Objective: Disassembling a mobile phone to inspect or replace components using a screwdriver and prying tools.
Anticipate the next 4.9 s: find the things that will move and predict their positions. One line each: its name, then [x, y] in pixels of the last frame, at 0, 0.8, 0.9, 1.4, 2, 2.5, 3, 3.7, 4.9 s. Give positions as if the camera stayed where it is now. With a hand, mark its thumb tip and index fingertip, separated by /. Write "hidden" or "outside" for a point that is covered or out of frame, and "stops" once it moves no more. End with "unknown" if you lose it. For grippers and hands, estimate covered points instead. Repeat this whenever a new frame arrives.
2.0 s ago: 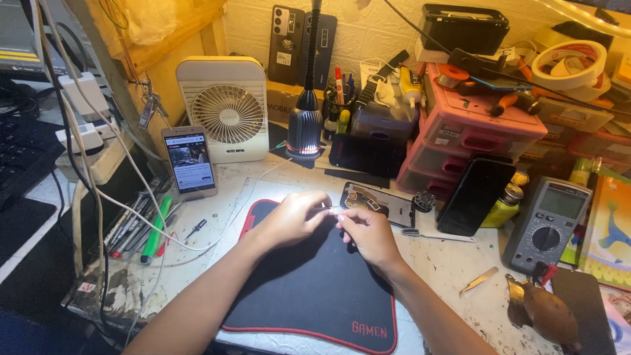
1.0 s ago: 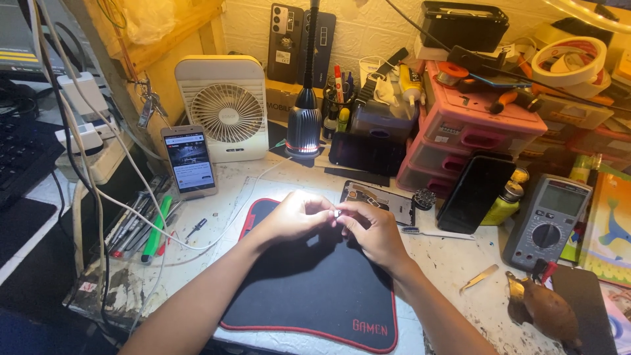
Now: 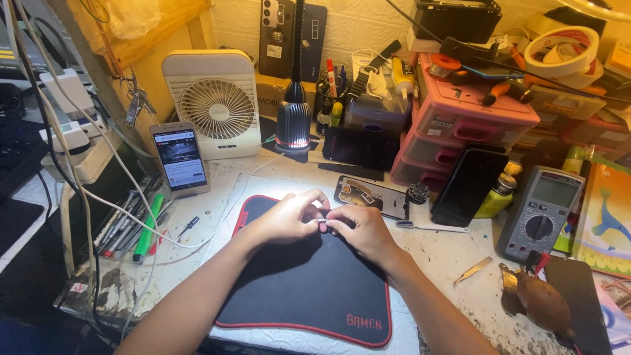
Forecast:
silver precision screwdriver: [322, 220] [312, 219] [316, 221] [309, 219] [323, 215] [338, 206] [334, 201] hidden hidden
left hand: [320, 225]/[327, 213] [311, 187]/[304, 198] [315, 177]/[316, 179] [340, 142]/[335, 121] [326, 170]/[333, 166] [330, 210]/[329, 211] [323, 200]/[329, 200] [268, 195]/[262, 201] [300, 203]/[296, 203]
right hand: [330, 219]/[326, 218] [324, 222]/[322, 218] [324, 223]/[322, 219] [322, 223]/[322, 221] [326, 220]/[328, 219] [342, 208]/[340, 206] [350, 205]/[346, 201] [378, 225]/[371, 225] [351, 218]/[350, 216]

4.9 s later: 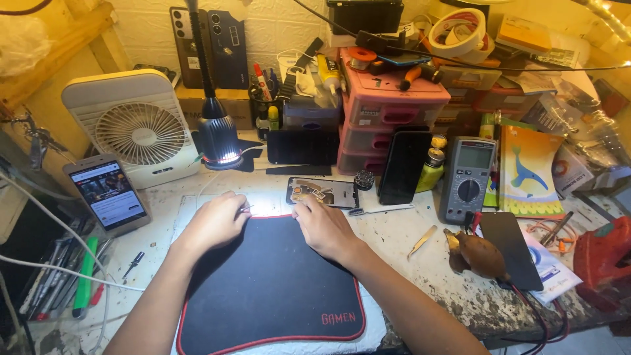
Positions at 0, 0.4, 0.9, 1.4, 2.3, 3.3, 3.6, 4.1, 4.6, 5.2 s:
silver precision screwdriver: hidden [269, 200] [315, 229] [366, 204] [325, 231] [309, 232] [311, 230] [310, 230] [306, 226] [304, 221]
left hand: [247, 215]/[244, 216] [270, 202]/[281, 199] [308, 211]/[309, 212] [284, 212]/[281, 195] [308, 233]/[315, 229] [291, 208]/[297, 207] [288, 206]/[299, 207] [290, 209]/[298, 209] stops
right hand: [300, 219]/[300, 217] [335, 227]/[333, 229] [330, 225]/[328, 231] [377, 201]/[369, 210] [332, 225]/[331, 239] [295, 227]/[299, 227] [299, 225]/[302, 225] [299, 225]/[302, 227] [299, 225]/[303, 228] [301, 224]/[304, 222]

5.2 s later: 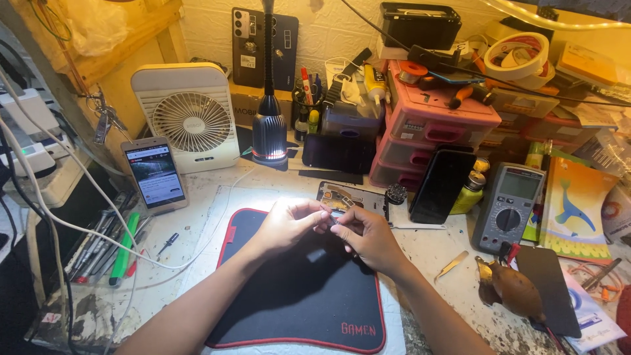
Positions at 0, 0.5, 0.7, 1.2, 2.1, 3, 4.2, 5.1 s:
silver precision screwdriver: [337, 226] [341, 228] [341, 229] [335, 231] [428, 246] stops
blue smartphone: [442, 186] [442, 186] [442, 186] [442, 186] [442, 186] [438, 180] [328, 225] [327, 209]
left hand: [327, 215]/[331, 213] [324, 213]/[330, 213] [327, 215]/[331, 215] [329, 217]/[331, 218] [315, 210]/[318, 207] [317, 203]/[325, 217] [320, 220]/[326, 201] [302, 198]/[302, 178]
right hand: [334, 229]/[337, 227] [339, 220]/[335, 238] [341, 218]/[335, 238] [336, 228]/[329, 236] [416, 222]/[424, 222] [419, 193]/[485, 159] [336, 213]/[344, 195] [358, 211]/[362, 180]

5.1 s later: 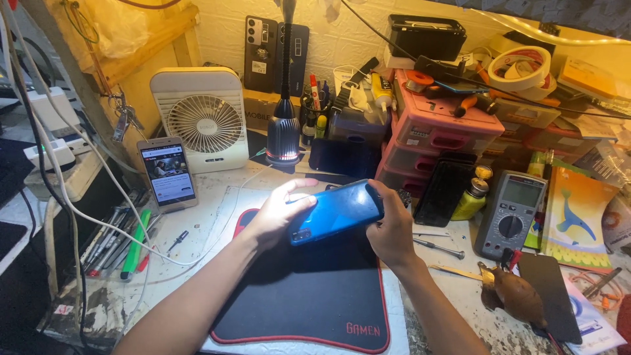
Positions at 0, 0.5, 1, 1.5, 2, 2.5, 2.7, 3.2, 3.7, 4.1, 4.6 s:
blue smartphone: [335, 212] [345, 208] [327, 200] [324, 197] [316, 200] [316, 210] [316, 211] [317, 209] [320, 211] [328, 218] [330, 214]
left hand: [311, 200]/[311, 180] [322, 210]/[330, 201] [317, 191]/[286, 165] [312, 191]/[315, 169] [306, 188]/[313, 168] [303, 194]/[314, 180] [305, 196]/[316, 184] [305, 197]/[315, 185] [327, 212]/[316, 184] [346, 247]/[331, 192] [347, 245]/[332, 175]
right hand: [365, 214]/[370, 184] [359, 213]/[353, 203] [342, 217]/[339, 202] [319, 238]/[311, 221] [343, 221]/[335, 208] [328, 231]/[324, 221] [327, 231]/[324, 221] [334, 223]/[330, 210] [335, 223]/[334, 205] [350, 231]/[334, 213] [350, 232]/[340, 214]

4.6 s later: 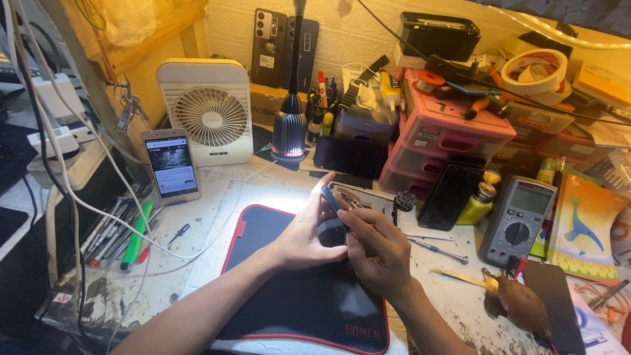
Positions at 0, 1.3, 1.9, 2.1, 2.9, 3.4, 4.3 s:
blue smartphone: [334, 213] [340, 214] [335, 215] [334, 216] [336, 214] [334, 215] [318, 210]
left hand: [351, 246]/[338, 173] [356, 246]/[338, 197] [352, 243]/[336, 209] [353, 240]/[334, 210] [355, 242]/[334, 210] [355, 245]/[337, 215] [307, 175]/[283, 152]
right hand: [354, 233]/[344, 214] [375, 237]/[352, 209] [373, 244]/[345, 214] [371, 241]/[343, 213] [362, 234]/[346, 212] [350, 231]/[344, 207] [335, 217]/[321, 202]

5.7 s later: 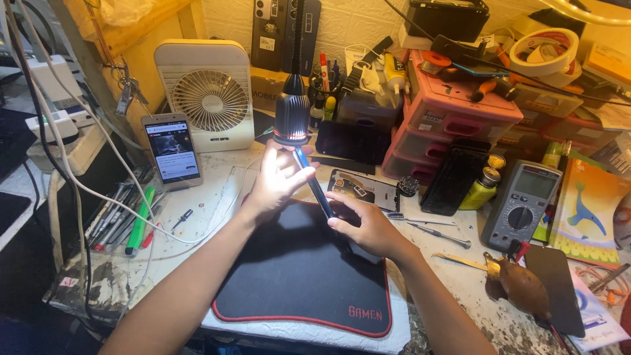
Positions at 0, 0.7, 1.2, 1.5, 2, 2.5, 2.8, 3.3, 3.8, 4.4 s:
blue smartphone: [317, 189] [319, 192] [316, 190] [315, 188] [316, 188] [319, 192] [320, 194] [318, 199] stops
left hand: [316, 171]/[296, 142] [320, 180]/[291, 134] [317, 178]/[288, 131] [316, 179]/[292, 134] [315, 178]/[292, 135] [318, 178]/[289, 137] [315, 167]/[298, 155] [312, 170]/[298, 160] stops
right hand: [330, 219]/[325, 190] [327, 230]/[327, 188] [334, 227]/[333, 189] [333, 229]/[332, 191] [334, 227]/[334, 192] [336, 226]/[336, 195] [333, 223]/[330, 203] [333, 229]/[330, 206] stops

